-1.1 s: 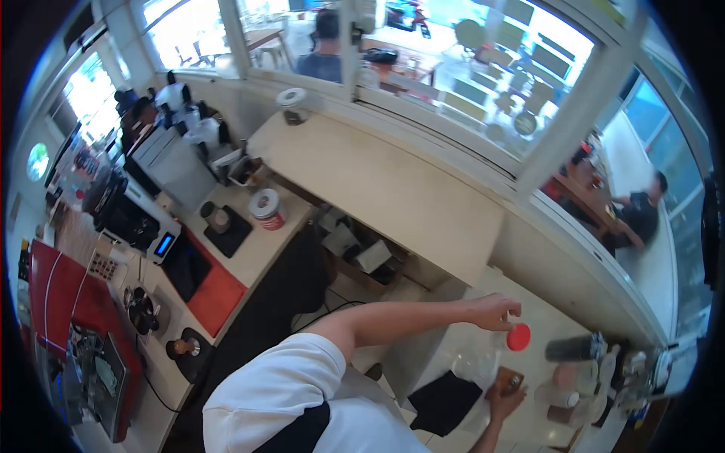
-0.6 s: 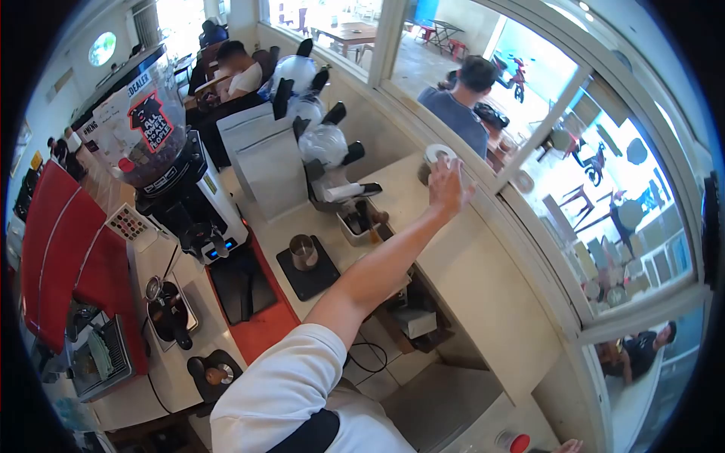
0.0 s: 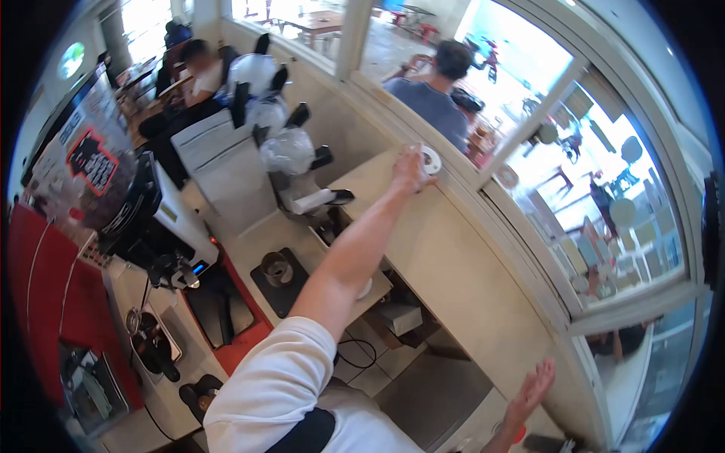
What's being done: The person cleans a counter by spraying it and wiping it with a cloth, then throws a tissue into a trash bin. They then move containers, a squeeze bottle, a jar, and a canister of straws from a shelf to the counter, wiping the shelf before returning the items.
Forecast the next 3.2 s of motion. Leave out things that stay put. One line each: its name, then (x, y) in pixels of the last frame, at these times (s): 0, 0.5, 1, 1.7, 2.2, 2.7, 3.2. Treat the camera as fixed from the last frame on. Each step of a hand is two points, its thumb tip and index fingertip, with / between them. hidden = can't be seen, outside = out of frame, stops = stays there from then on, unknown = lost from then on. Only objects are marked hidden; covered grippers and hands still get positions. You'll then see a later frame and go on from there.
glass jar with white stickered lid: (424, 164) (547, 362) outside (523, 444) stops
left hand: (435, 181)/(417, 142) (538, 392)/(573, 346) outside outside/(533, 442) outside outside/(511, 442) outside
right hand: (531, 374)/(549, 360) (512, 387)/(558, 366) outside (515, 450)/(532, 450) (512, 449)/(531, 452) outside outside

